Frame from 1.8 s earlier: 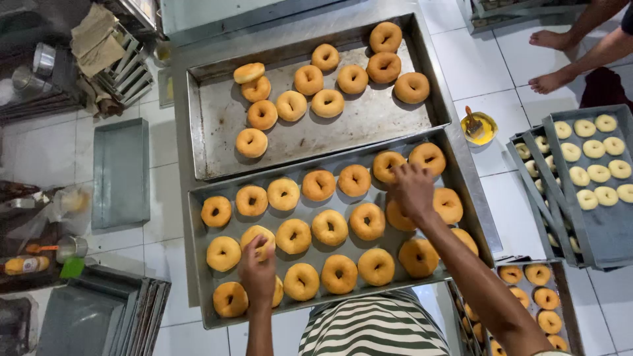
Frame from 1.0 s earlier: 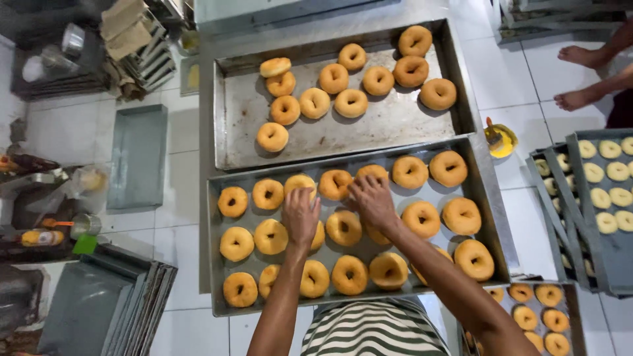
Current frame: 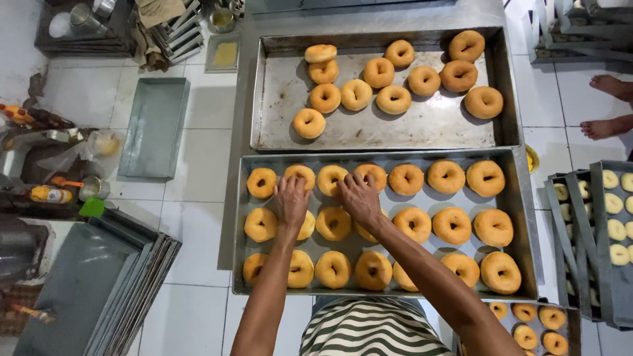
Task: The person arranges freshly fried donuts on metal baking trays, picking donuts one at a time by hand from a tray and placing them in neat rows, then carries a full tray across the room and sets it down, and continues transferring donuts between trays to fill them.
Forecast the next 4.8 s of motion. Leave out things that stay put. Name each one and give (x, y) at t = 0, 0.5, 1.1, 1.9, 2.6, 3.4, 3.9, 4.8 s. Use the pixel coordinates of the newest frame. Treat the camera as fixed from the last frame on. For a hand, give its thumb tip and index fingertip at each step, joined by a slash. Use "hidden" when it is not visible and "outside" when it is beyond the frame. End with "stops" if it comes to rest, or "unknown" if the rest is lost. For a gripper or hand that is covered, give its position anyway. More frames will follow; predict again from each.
left hand: (310, 193)/(303, 180) (296, 208)/(291, 205) (270, 218)/(269, 209) (281, 214)/(279, 203) (303, 254)/(300, 245) (309, 243)/(305, 237) (325, 234)/(322, 228) (252, 220)/(240, 214)
right hand: (340, 198)/(342, 188) (370, 192)/(374, 185) (340, 218)/(341, 208) (314, 222)/(312, 215) (330, 222)/(329, 213) (441, 192)/(448, 181) (427, 216)/(431, 199) (531, 211)/(541, 205)

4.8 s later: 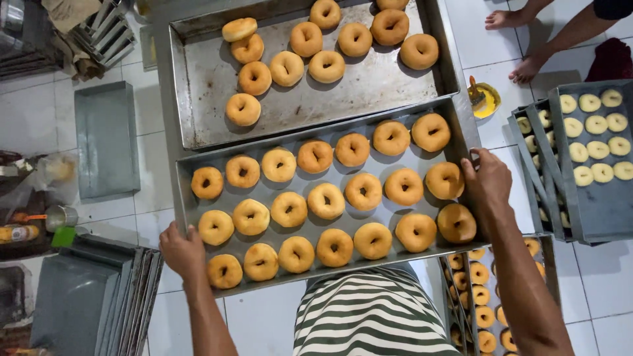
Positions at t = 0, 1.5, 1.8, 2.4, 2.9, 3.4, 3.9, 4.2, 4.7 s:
grey metal tray with rows of fried donuts: (326, 200) (325, 212) (332, 213) (340, 216) (348, 219) (364, 220) (376, 220) (390, 227) (432, 247)
left hand: (190, 226)/(175, 223) (185, 217)/(175, 226) (193, 212)/(179, 219) (204, 196)/(183, 203) (212, 182)/(193, 189) (236, 161)/(219, 165) (254, 148)/(237, 147) (273, 143)/(257, 139) (327, 144)/(310, 137)
right hand: (463, 160)/(472, 152) (457, 181)/(465, 182) (470, 190)/(476, 192) (486, 213)/(493, 217) (497, 230)/(504, 233) (512, 258)/(518, 263) (524, 276)/(531, 282) (538, 298)/(545, 306) (575, 350)/outside

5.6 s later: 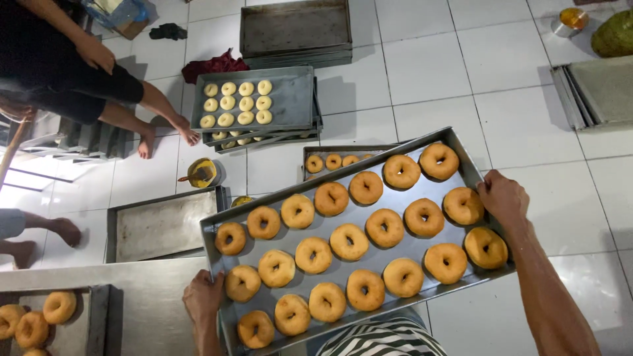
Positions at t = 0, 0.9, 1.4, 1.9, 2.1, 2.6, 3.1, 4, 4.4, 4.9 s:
grey metal tray with rows of fried donuts: (354, 242) (385, 232) (383, 244) (393, 240) (395, 240) (399, 240) (399, 238) (399, 225) stops
left hand: (223, 273)/(210, 285) (261, 222)/(248, 231) (259, 224)/(250, 233) (278, 206)/(272, 212) (285, 204)/(279, 210) (299, 195)/(296, 199) (303, 188)/(298, 192) (307, 177)/(303, 182) (310, 169)/(305, 175) (309, 170)/(304, 175)
right hand: (478, 183)/(488, 184) (527, 191)/(536, 192) (522, 206)/(532, 210) (520, 195)/(529, 197) (521, 192)/(528, 193) (514, 183)/(520, 184) (508, 179)/(515, 180) (502, 169)/(507, 169) (501, 170)/(505, 169) (497, 170)/(502, 170)

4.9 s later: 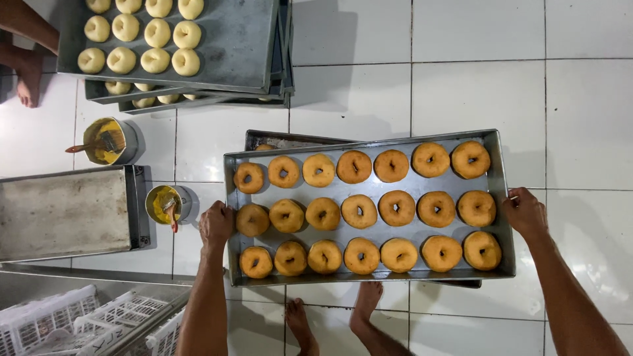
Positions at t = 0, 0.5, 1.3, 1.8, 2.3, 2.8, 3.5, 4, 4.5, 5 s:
grey metal tray with rows of fried donuts: (364, 211) (364, 212) (365, 210) (368, 213) (366, 213) (333, 224) stops
left hand: (230, 206)/(224, 211) (231, 206)/(225, 212) (234, 278)/(245, 275) (236, 283)/(245, 277) (234, 290)/(243, 285) outside/(261, 347) outside outside outside outside
right hand: (504, 198)/(511, 195) (500, 199)/(508, 196) (507, 257)/(501, 252) (513, 266)/(508, 262) (510, 269)/(505, 265) (464, 300)/(452, 300) (361, 327)/(356, 319) outside outside outside

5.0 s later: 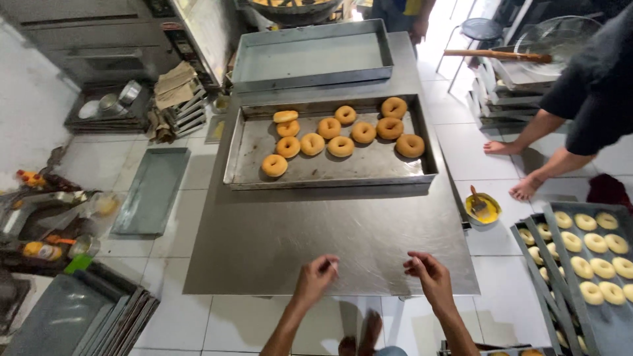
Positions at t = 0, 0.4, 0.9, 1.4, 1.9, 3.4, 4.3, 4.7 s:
stained steel tray with scattered donuts: (330, 142) (330, 142) (333, 147) (334, 151) (336, 152) (316, 237) (314, 263) (309, 254)
left hand: (335, 267)/(337, 261) (312, 202)/(309, 194) (301, 190)/(303, 183) (301, 196)/(306, 188) (303, 197)/(304, 197) (281, 303)/(281, 299) (277, 334)/(278, 329) (272, 324)/(269, 312)
right hand: (416, 259)/(409, 254) (385, 200)/(383, 197) (368, 188)/(365, 181) (372, 196)/(367, 189) (377, 198)/(372, 196) (367, 311)/(365, 305) (366, 339)/(368, 335) (339, 315)/(342, 313)

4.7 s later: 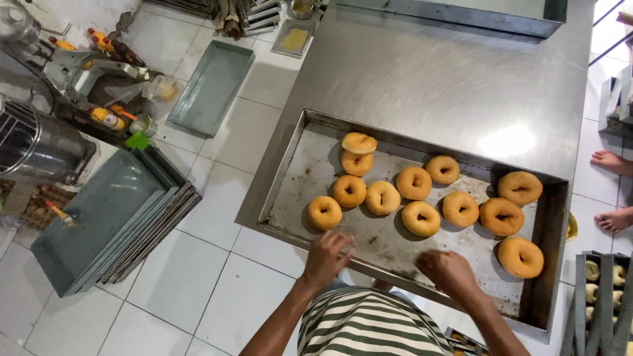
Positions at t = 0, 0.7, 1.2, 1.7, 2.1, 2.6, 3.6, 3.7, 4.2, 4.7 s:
light golden fried donut: (324, 213) (318, 205) (301, 201) (291, 201) (283, 203) (281, 204) (286, 205) stops
golden brown fried donut: (348, 191) (348, 191) (348, 191) (348, 191) (348, 191) (348, 191) (352, 187) (351, 187) (326, 203) (335, 205)
left hand: (353, 254)/(352, 242) (324, 205)/(322, 190) (296, 203)/(295, 196) (284, 210)/(281, 207) (278, 210)/(274, 208) (279, 212)/(274, 210) (350, 211)/(344, 193) (348, 208)/(342, 192) (315, 200)/(312, 195) (321, 211)/(317, 206)
right hand: (418, 266)/(420, 264) (341, 213)/(340, 205) (325, 208)/(327, 203) (316, 205)/(317, 199) (309, 208)/(309, 200) (310, 210)/(311, 205) (363, 181)/(370, 181) (362, 180)/(368, 177) (333, 218)/(331, 194) (342, 229)/(340, 217)

